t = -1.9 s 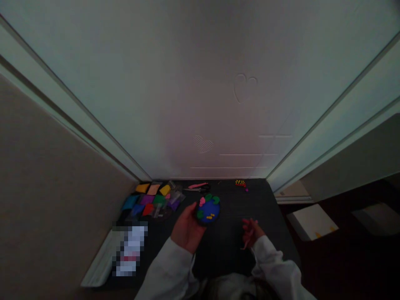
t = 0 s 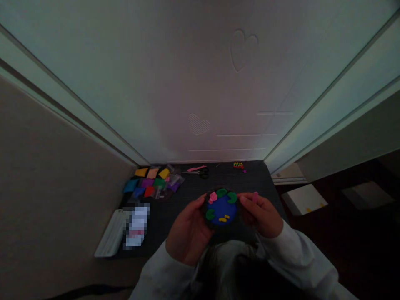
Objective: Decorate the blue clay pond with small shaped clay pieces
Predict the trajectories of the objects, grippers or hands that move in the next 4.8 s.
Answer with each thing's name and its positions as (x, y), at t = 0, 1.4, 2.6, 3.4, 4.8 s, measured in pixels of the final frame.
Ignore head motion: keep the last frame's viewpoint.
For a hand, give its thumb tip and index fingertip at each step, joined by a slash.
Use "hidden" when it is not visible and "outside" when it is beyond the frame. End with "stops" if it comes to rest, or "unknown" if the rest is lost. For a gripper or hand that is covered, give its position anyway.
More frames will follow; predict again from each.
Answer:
left hand: (207, 199)/(215, 191) (202, 198)/(212, 187) (218, 213)/(219, 196) (196, 200)/(212, 189) (199, 201)/(213, 190)
right hand: (240, 197)/(233, 201) (235, 203)/(232, 205) (227, 208)/(234, 208) (239, 200)/(233, 200) (236, 204)/(234, 209)

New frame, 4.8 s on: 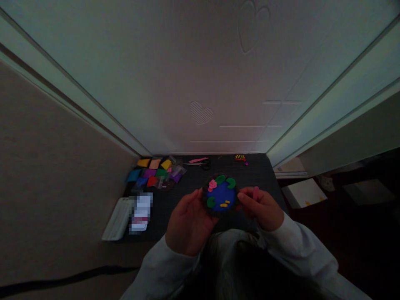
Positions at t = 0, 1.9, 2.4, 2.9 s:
blue clay pond with lily pads: (221, 195) hidden (205, 201) (205, 201)
pink sculpting tool: (256, 194) hidden hidden (266, 219)

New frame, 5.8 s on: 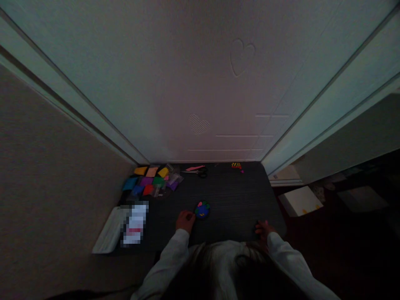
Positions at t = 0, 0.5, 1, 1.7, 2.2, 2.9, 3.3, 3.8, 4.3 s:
pink sculpting tool: (262, 228) (226, 214) (217, 209) (216, 209) (215, 209) (215, 209) (215, 208) (216, 207) hidden
right hand: (255, 224)/(255, 226) (223, 215)/(224, 214) (212, 211)/(213, 210) stops

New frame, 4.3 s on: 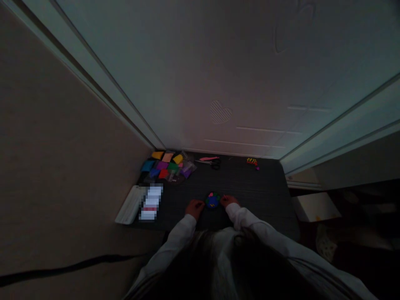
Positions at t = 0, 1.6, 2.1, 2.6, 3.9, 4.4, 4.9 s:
pink sculpting tool: hidden (238, 197) (238, 197) (238, 197) (227, 201) stops
left hand: (203, 203)/(203, 200) (205, 194)/(204, 193) (205, 196)/(204, 195) (205, 197)/(204, 197) (204, 201)/(203, 199) stops

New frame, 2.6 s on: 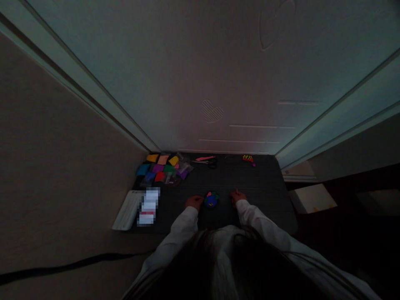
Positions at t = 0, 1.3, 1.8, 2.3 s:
pink sculpting tool: (236, 194) (225, 200) stops
right hand: (230, 192)/(231, 192) (220, 203)/(222, 202) stops

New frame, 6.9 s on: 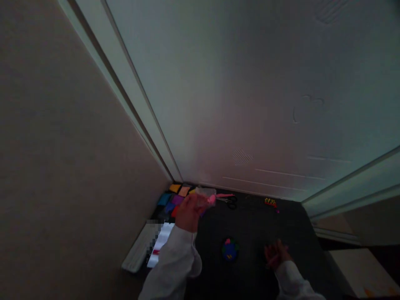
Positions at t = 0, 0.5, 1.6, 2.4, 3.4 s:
pink sculpting tool: (317, 278) outside outside (343, 295) outside
clear bag of pink clay: (206, 198) outside outside (286, 269) outside
left hand: (197, 193)/(202, 194) outside outside (296, 279)/(300, 287) outside

